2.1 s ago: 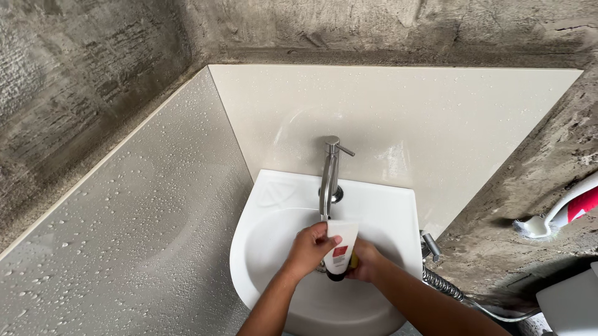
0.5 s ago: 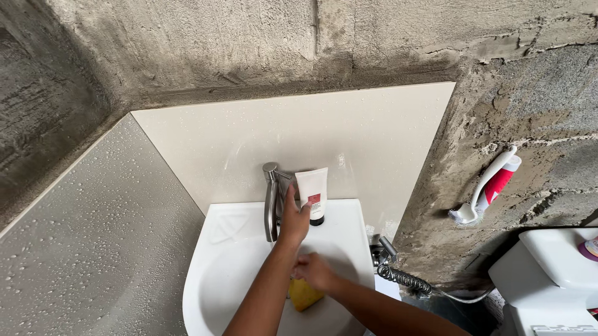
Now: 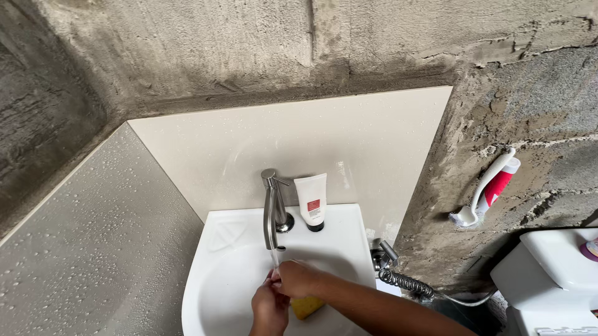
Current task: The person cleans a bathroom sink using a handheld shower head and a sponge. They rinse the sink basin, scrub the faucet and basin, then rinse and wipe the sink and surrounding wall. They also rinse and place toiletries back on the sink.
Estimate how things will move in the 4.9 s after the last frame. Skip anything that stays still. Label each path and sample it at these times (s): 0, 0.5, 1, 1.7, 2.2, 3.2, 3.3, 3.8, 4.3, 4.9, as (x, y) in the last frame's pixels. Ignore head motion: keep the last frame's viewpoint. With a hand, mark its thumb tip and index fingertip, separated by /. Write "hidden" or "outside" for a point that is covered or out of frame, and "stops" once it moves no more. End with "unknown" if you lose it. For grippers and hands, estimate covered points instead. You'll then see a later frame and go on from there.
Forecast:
green detergent pouch: hidden outside outside outside outside (563, 237) stops
white patterned mug: hidden hidden hidden outside outside outside outside outside (533, 282) (350, 271)
toothpaste tube and toothbrush: hidden outside outside outside outside outside outside outside (550, 255) (276, 269)
chrome faucet lever: (282, 181) (273, 183) hidden hidden hidden hidden hidden hidden hidden (300, 182)
left hand: (269, 282)/(275, 271) (274, 277)/(281, 275) (295, 263)/(282, 254) (452, 261)/(447, 236) (462, 264)/(458, 247) (481, 272)/(479, 257) (486, 271)/(482, 257) (498, 276)/(501, 266) (586, 274)/(552, 230) (256, 249)/(242, 236)
right hand: (273, 290)/(275, 286) (269, 207)/(269, 187) (277, 238)/(263, 218) outside outside outside outside outside (548, 304)/(541, 295) (386, 277)/(391, 290)

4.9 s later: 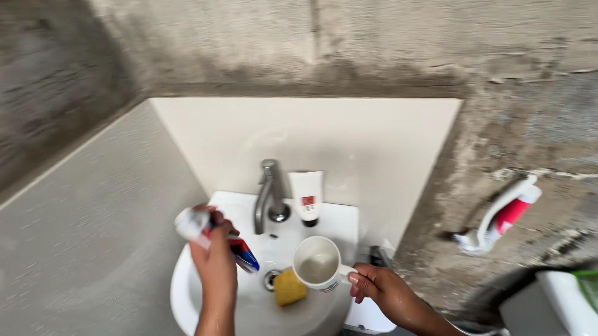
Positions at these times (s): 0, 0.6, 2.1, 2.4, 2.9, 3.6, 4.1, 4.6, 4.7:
yellow sponge: (289, 288) (289, 288) (289, 288) (289, 288) (289, 288) (289, 288) (294, 285) (288, 252) (283, 251)
white patterned mug: (318, 263) (287, 257) (254, 275) stops
toothpaste tube and toothbrush: (222, 241) (277, 172) (263, 244) (265, 247) (275, 250) (277, 250) (267, 246) (263, 242) (259, 238)
left hand: (224, 223)/(216, 209) (279, 182)/(277, 174) (263, 222)/(272, 225) (262, 221)/(274, 229) (267, 226)/(286, 233) (275, 228)/(287, 225) (269, 230)/(275, 229) (260, 224)/(273, 221) (254, 221)/(261, 215)
right hand: (351, 276)/(355, 290) (313, 262)/(321, 280) (272, 252)/(277, 248) (266, 260)/(274, 255) (275, 265)/(283, 259) (293, 275)/(298, 281) (306, 290)/(310, 271) (303, 247)/(301, 247) (300, 244)/(297, 244)

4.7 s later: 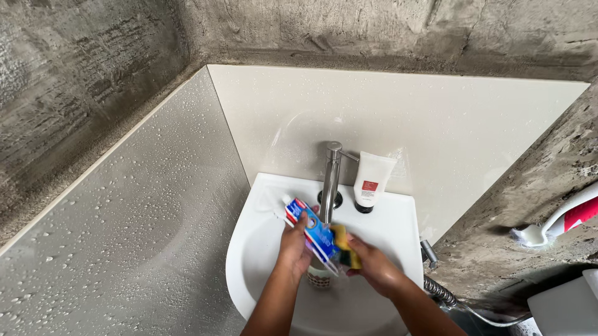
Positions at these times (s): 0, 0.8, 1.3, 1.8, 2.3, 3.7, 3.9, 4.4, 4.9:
yellow sponge: (346, 247) (342, 245) (345, 241) (332, 258) (354, 250) (334, 256) (346, 246) hidden hidden
white patterned mug: (320, 275) (320, 275) (320, 275) (320, 275) (320, 275) (312, 272) (314, 251) (309, 259) (315, 256)
toothpaste tube and toothbrush: (312, 231) (313, 226) (314, 222) (307, 211) (302, 217) (296, 263) (292, 254) (285, 247) (300, 246)
left hand: (304, 212)/(307, 206) (301, 209)/(299, 202) (303, 207)/(303, 200) (296, 195)/(303, 189) (296, 198)/(302, 194) (317, 241)/(315, 249) (304, 228)/(306, 236) (292, 215)/(297, 229) (307, 218)/(310, 232)
right hand: (353, 239)/(342, 237) (346, 239)/(338, 237) (339, 237)/(332, 239) (327, 247)/(323, 259) (349, 247)/(346, 252) (333, 236)/(320, 237) (344, 226)/(337, 223) (312, 290)/(311, 275) (311, 276)/(304, 269)

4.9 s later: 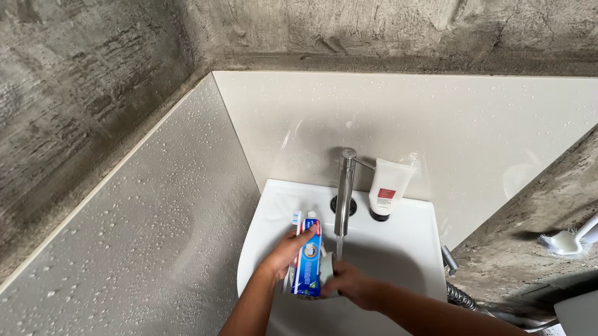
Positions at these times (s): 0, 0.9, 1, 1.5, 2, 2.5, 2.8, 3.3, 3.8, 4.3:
yellow sponge: hidden hidden hidden hidden hidden hidden (341, 295) (358, 310) stops
white patterned mug: (325, 271) (333, 277) (332, 278) (328, 278) (324, 281) (332, 284) (286, 282) (341, 270) (338, 291) (341, 299)
toothpaste tube and toothbrush: (307, 258) (315, 258) (314, 259) (309, 257) (306, 257) (313, 264) (305, 265) (314, 259) (285, 237) (315, 238)
left hand: (314, 228)/(317, 242) (320, 228)/(325, 239) (323, 229)/(326, 241) (324, 226)/(325, 238) (321, 229)/(321, 241) (323, 234)/(324, 246) (322, 236)/(316, 251) (306, 229)/(320, 234) (282, 221)/(287, 214) (324, 247)/(336, 247)
right hand: (321, 290)/(313, 282) (325, 284)/(316, 273) (325, 285)/(316, 273) (345, 290)/(336, 287) (334, 305)/(321, 295) (325, 290)/(311, 276) (324, 293)/(335, 287) (337, 277)/(337, 258) (342, 285)/(332, 274) (358, 269)/(342, 255)

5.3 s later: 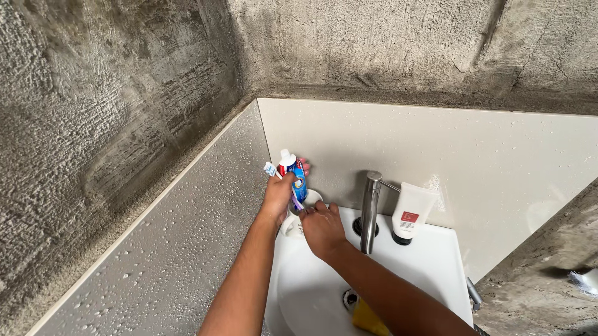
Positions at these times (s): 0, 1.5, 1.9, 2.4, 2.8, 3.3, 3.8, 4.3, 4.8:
yellow sponge: (368, 319) hidden hidden hidden hidden hidden hidden (378, 331) (377, 267)
white patterned mug: (301, 214) hidden hidden hidden hidden hidden (315, 212) stops
toothpaste tube and toothbrush: (292, 177) hidden hidden hidden hidden hidden (326, 197) stops
gray glass soap dispenser: hidden outside outside outside outside outside (417, 329) (345, 307) (360, 305)
right hand: (308, 223)/(308, 223) (439, 296)/(429, 283) outside outside outside outside (486, 276)/(481, 275) outside/(374, 316) (371, 275)/(372, 268)

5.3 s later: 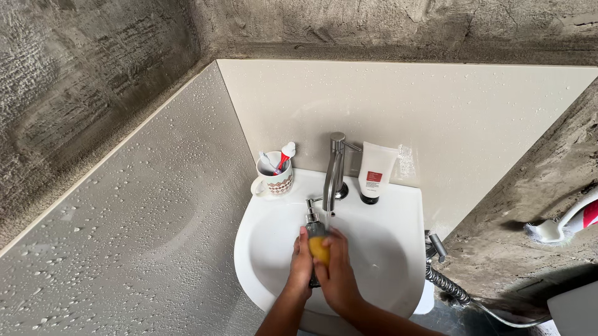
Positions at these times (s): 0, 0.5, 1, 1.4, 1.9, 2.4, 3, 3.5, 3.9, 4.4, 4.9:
yellow sponge: (320, 248) (335, 242) (321, 222) (320, 214) (318, 205) (318, 219) (328, 241) (337, 260) (339, 225) (331, 233) (326, 224)
gray glass soap dispenser: (316, 248) (318, 246) (323, 253) (330, 259) (329, 261) (323, 256) (317, 240) (311, 237) (323, 245) (320, 249) (334, 267)
left hand: (302, 229)/(310, 234) (295, 229)/(311, 236) (311, 226)/(312, 228) (328, 237)/(327, 239) (315, 231)/(328, 238) (304, 225)/(310, 230) (310, 228)/(295, 221) (315, 231)/(288, 220) (297, 225)/(308, 228) (295, 231)/(322, 233) (326, 238)/(324, 242)
right hand: (321, 251)/(330, 236) (336, 229)/(322, 236) (323, 226)/(328, 216) (312, 205)/(312, 203) (306, 205)/(311, 209) (316, 225)/(322, 206) (340, 231)/(332, 232) (345, 230)/(325, 236) (345, 220)/(333, 223) (328, 236)/(328, 225) (319, 211)/(315, 213)

